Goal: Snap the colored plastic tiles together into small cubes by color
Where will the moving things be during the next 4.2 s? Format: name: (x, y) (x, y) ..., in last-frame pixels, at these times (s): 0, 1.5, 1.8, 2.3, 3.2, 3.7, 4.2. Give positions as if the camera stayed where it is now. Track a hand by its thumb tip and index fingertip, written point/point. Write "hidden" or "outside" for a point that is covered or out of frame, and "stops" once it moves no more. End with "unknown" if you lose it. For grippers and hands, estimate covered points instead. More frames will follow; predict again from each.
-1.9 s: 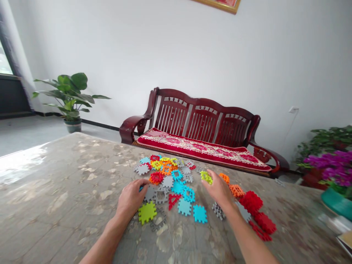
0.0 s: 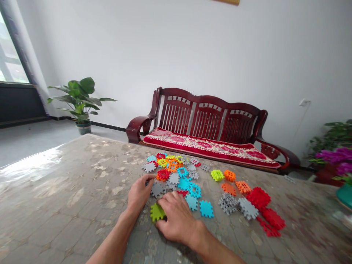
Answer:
lime green square tile: (157, 213) (218, 174) stops
gray tile with large opening: (169, 216) (169, 216) (166, 219) (162, 214) (171, 210) stops
right hand: (159, 223)/(159, 212) (185, 203)/(183, 193) (163, 239)/(164, 215) (162, 231)/(162, 214) (184, 206)/(177, 199) (224, 203)/(215, 193) (243, 209)/(232, 199)

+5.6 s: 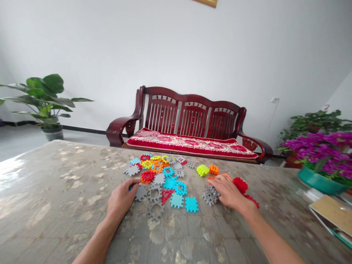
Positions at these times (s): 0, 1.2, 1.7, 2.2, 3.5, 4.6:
gray window tile: (211, 195) (211, 196) (210, 194) (207, 195) (201, 188) (210, 190)
right hand: (223, 194)/(207, 184) (225, 203)/(205, 184) (216, 202)/(206, 185) (217, 203)/(202, 186) (205, 194)/(195, 184) (215, 198)/(205, 180)

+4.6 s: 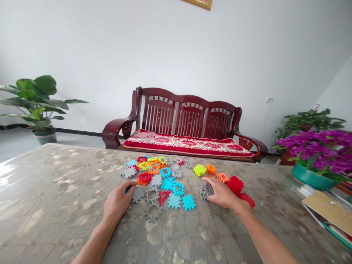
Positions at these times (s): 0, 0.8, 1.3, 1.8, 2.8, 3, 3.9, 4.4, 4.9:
gray window tile: (203, 193) (203, 196) (204, 197) (202, 197) (190, 203) stops
gray window tile: hidden hidden hidden hidden hidden hidden (203, 195) (201, 192) (203, 184)
gray window tile: (207, 190) (210, 191) (209, 192) (209, 194) (206, 192) (205, 192) (210, 210) stops
right hand: (212, 197)/(202, 180) (213, 197)/(202, 182) (216, 199)/(201, 183) (212, 202)/(201, 186) (211, 196)/(203, 180) (210, 197)/(202, 180) (204, 195)/(205, 189) (202, 195)/(202, 189) (204, 183)/(204, 187)

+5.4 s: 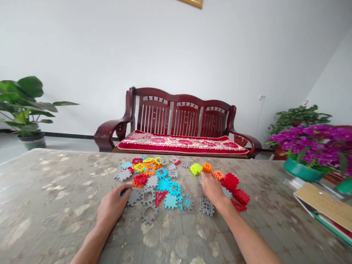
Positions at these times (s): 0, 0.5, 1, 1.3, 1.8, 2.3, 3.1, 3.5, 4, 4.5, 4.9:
gray window tile: (202, 181) (204, 196) (204, 196) (204, 199) (210, 192) (222, 194) (207, 202) (205, 205) (199, 201) (199, 203) (200, 197)
right hand: (205, 179)/(202, 175) (205, 180)/(200, 174) (213, 189)/(208, 181) (208, 202)/(202, 195) (217, 191)/(211, 186) (237, 185)/(232, 180) (212, 198)/(207, 193) (208, 217)/(202, 196) (209, 211)/(205, 201) (199, 210)/(196, 196) (203, 204)/(201, 190)

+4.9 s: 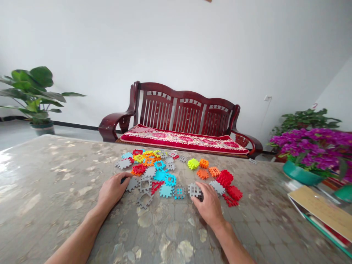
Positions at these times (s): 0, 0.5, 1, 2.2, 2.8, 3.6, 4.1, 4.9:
gray window tile: (200, 197) (199, 195) (198, 201) (199, 199) (198, 201) (195, 204) stops
right hand: (196, 196)/(195, 184) (199, 199)/(197, 183) (204, 188)/(201, 185) (202, 202)/(197, 189) (203, 204)/(197, 191) (197, 193)/(195, 181) (195, 188)/(195, 177) (196, 194)/(195, 190)

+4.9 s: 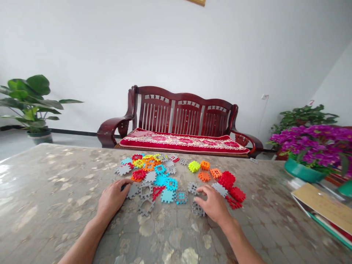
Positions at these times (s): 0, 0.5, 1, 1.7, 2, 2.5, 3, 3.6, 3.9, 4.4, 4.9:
gray window tile: (198, 208) (198, 208) (203, 210) (205, 207) (201, 223) (194, 232) (195, 225) (199, 212) (202, 197) (196, 187) (196, 186)
right hand: (198, 197)/(197, 193) (203, 214)/(196, 205) (205, 203)/(200, 201) (204, 214)/(198, 201) (198, 250)/(188, 222) (196, 263)/(183, 233) (198, 220)/(191, 207) (204, 220)/(196, 205) (205, 206)/(200, 188) (196, 192)/(194, 176) (198, 193)/(194, 180)

